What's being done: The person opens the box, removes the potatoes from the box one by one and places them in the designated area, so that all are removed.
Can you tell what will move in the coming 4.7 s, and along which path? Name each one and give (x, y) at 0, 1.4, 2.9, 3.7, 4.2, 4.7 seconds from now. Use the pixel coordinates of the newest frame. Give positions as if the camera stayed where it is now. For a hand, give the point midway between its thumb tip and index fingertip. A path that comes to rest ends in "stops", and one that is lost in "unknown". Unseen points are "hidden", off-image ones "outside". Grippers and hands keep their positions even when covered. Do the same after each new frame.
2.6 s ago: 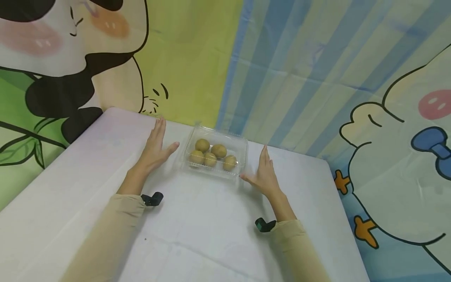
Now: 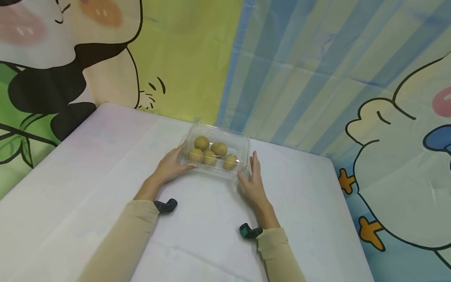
right hand: (245, 163) (240, 162) (243, 156) (244, 151) (244, 143) (245, 140)

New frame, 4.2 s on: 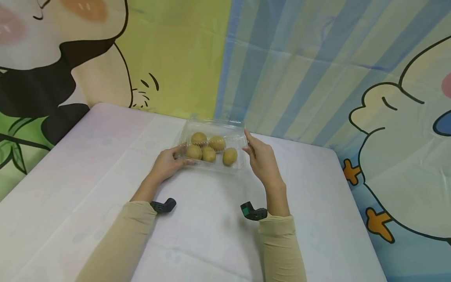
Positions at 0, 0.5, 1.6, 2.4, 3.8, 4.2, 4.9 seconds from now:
right hand: (242, 139) (243, 135) (239, 118) (226, 147) (215, 124) (222, 118) (240, 139)

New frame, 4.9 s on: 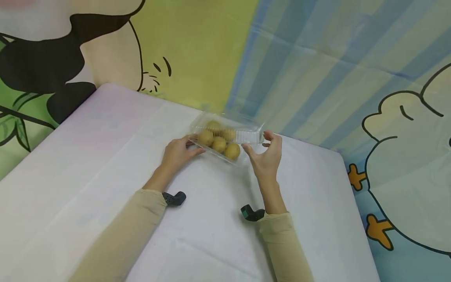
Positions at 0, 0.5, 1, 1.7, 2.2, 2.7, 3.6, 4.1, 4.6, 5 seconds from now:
right hand: (252, 136) (260, 141) (247, 145) (230, 139) (225, 139) (240, 115) (275, 99) (287, 110) (261, 149) (258, 149)

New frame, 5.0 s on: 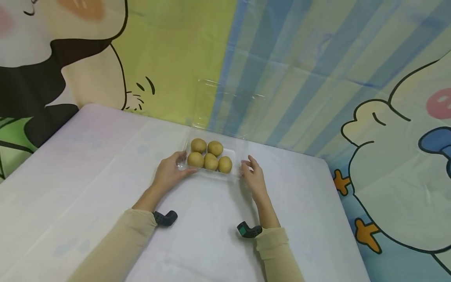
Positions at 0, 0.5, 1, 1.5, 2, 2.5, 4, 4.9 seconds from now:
small yellow potato: (225, 164) (225, 164) (225, 164) (224, 163) (224, 164) (224, 164) (226, 158) (235, 153)
right hand: (244, 160) (247, 150) (228, 153) (224, 159) (221, 164) (221, 165) (223, 158) (231, 152)

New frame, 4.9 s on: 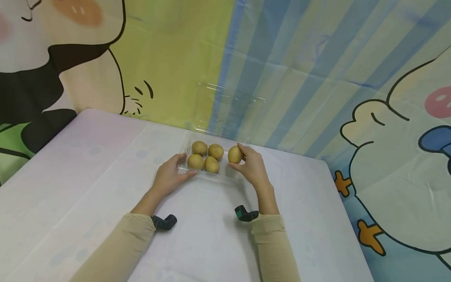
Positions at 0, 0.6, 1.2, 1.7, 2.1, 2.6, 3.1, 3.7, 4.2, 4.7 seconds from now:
small yellow potato: (235, 155) (251, 152) (266, 153) (269, 156) (272, 159) (271, 165) (265, 165) (261, 164) stops
right hand: (231, 155) (248, 151) (263, 152) (267, 156) (271, 158) (269, 164) (263, 165) (260, 163) (262, 164) (260, 153)

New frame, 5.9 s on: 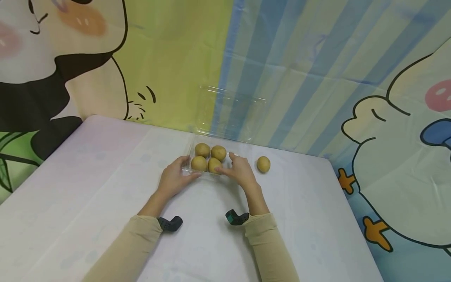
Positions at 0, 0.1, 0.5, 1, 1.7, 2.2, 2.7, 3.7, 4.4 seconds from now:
small yellow potato: (215, 165) (215, 165) (214, 165) (215, 166) (215, 166) (215, 164) (224, 157) (277, 157) (277, 166)
right hand: (220, 161) (218, 162) (217, 171) (212, 169) (213, 166) (214, 164) (222, 156) (277, 158) (277, 167)

